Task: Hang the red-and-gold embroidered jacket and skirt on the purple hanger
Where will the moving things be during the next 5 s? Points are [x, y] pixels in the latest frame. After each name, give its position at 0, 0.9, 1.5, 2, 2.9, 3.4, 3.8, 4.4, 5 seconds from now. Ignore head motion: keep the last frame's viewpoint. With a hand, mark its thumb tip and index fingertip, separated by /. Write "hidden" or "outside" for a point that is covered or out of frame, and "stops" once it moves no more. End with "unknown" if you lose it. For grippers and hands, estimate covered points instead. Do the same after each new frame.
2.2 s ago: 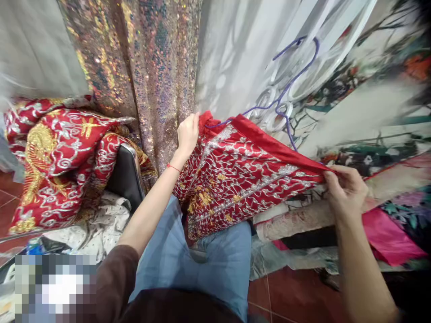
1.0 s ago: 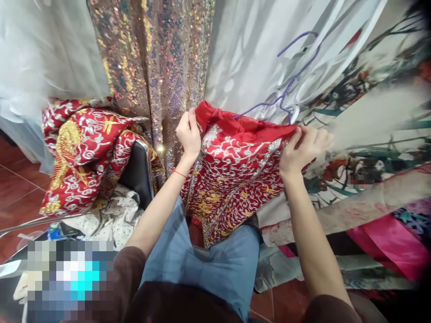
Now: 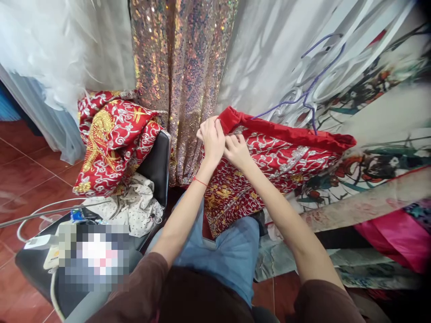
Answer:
red embroidered skirt: [259, 170] [261, 170] [263, 168] [266, 172] [272, 169] [278, 159] [275, 155] [252, 168] [250, 168]
left hand: [218, 119]/[222, 119] [220, 122]/[224, 119] [223, 148]/[218, 148] [225, 149]/[223, 152] [226, 161]/[225, 153] [243, 161]/[249, 149] [243, 161]/[246, 150] [247, 92]/[235, 103] [248, 108]/[243, 105]
right hand: [222, 145]/[218, 146] [223, 145]/[218, 143] [226, 146]/[222, 143] [229, 139]/[224, 134] [238, 149]/[237, 153] [256, 155]/[251, 164] [255, 155]/[248, 163] [254, 103]/[251, 102] [244, 122]/[247, 118]

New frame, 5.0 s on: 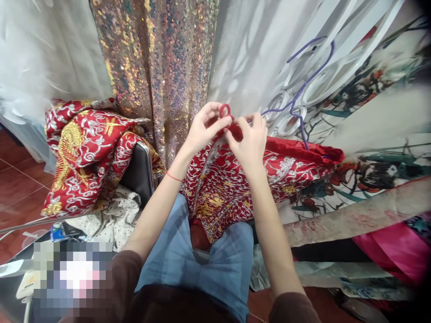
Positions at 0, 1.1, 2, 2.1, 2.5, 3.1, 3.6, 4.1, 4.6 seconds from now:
red embroidered skirt: [236, 179] [254, 178] [258, 180] [263, 178] [239, 187] [254, 183] [240, 188] [243, 188] [245, 184]
left hand: [229, 116]/[225, 112] [210, 146]/[210, 148] [214, 145]/[211, 147] [213, 146]/[211, 147] [216, 147]/[212, 151] [217, 150]/[214, 152] [216, 152]/[211, 157] [229, 139]/[227, 144] [215, 128]/[206, 136]
right hand: [228, 129]/[231, 125] [218, 144]/[218, 149] [212, 169]/[214, 174] [215, 157]/[215, 163] [236, 124]/[229, 132] [211, 145]/[212, 156] [231, 168]/[235, 179] [225, 139]/[220, 140] [252, 135]/[246, 142]

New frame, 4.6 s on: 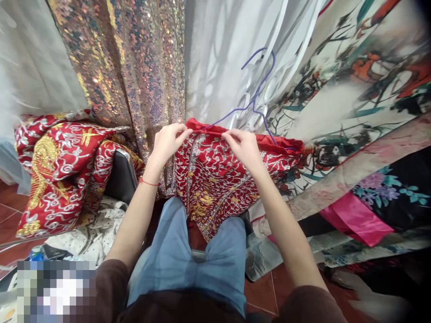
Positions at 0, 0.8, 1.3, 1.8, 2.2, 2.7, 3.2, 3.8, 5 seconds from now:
red embroidered skirt: [226, 178] [226, 180] [217, 170] [227, 169] [222, 167] [216, 173] [215, 172] [214, 175] [218, 174]
left hand: [192, 130]/[186, 138] [186, 116]/[185, 123] [177, 121]/[177, 123] [178, 131]/[178, 128] [184, 132]/[182, 134] [168, 133]/[170, 136] [190, 156]/[189, 155] [190, 149]/[188, 150] [166, 123]/[168, 119]
right hand: [225, 133]/[222, 140] [277, 141]/[273, 144] [283, 130]/[285, 126] [198, 144]/[195, 141] [196, 134]/[194, 138] [196, 145]/[197, 151] [191, 148]/[183, 147] [190, 144]/[185, 142] [219, 140]/[220, 138]

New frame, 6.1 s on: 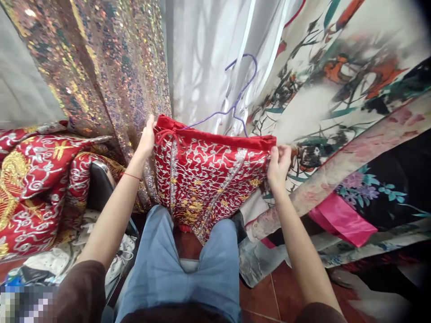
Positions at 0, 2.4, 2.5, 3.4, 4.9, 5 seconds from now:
red embroidered skirt: [205, 178] [200, 179] [200, 179] [198, 187] [206, 184] [206, 184]
red-and-gold embroidered jacket: [37, 184] [21, 100] [73, 104] [140, 140] [207, 128] [206, 128]
right hand: [272, 147]/[272, 145] [79, 73]/[98, 81] [123, 88]/[130, 97] [163, 136]/[178, 145] unknown

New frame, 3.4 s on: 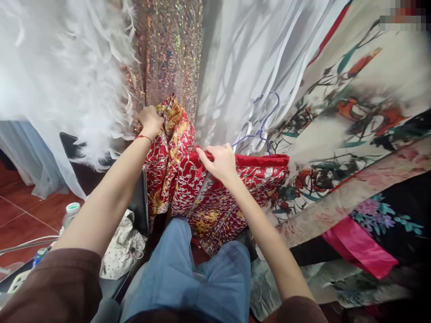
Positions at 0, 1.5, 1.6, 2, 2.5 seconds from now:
red-and-gold embroidered jacket: [168, 148] [232, 145] [231, 145] [222, 144] [222, 145]
left hand: [167, 118]/[156, 115] [235, 142]/[232, 140] [226, 144]/[223, 142] [204, 143]/[202, 132] [202, 143]/[206, 142]

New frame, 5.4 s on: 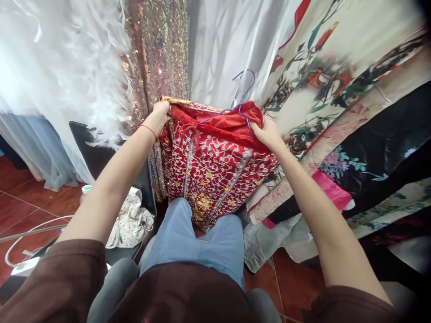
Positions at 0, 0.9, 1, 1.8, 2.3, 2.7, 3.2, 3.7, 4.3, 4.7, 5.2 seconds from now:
red-and-gold embroidered jacket: [219, 115] [225, 122] [228, 126] [221, 134] [224, 132] [235, 132] [241, 158] [235, 159] [232, 159] [233, 159] [237, 153]
left hand: [178, 104]/[177, 106] [164, 120]/[162, 120] [170, 128]/[166, 125] [166, 154]/[165, 150] unknown
right hand: [249, 122]/[252, 123] [281, 122]/[278, 130] [288, 127]/[290, 136] [272, 170]/[275, 162] [287, 182]/[289, 184] [350, 180]/[335, 167] [239, 186]/[240, 187] [224, 183]/[225, 184] [210, 164]/[213, 156] [183, 134]/[186, 145] unknown

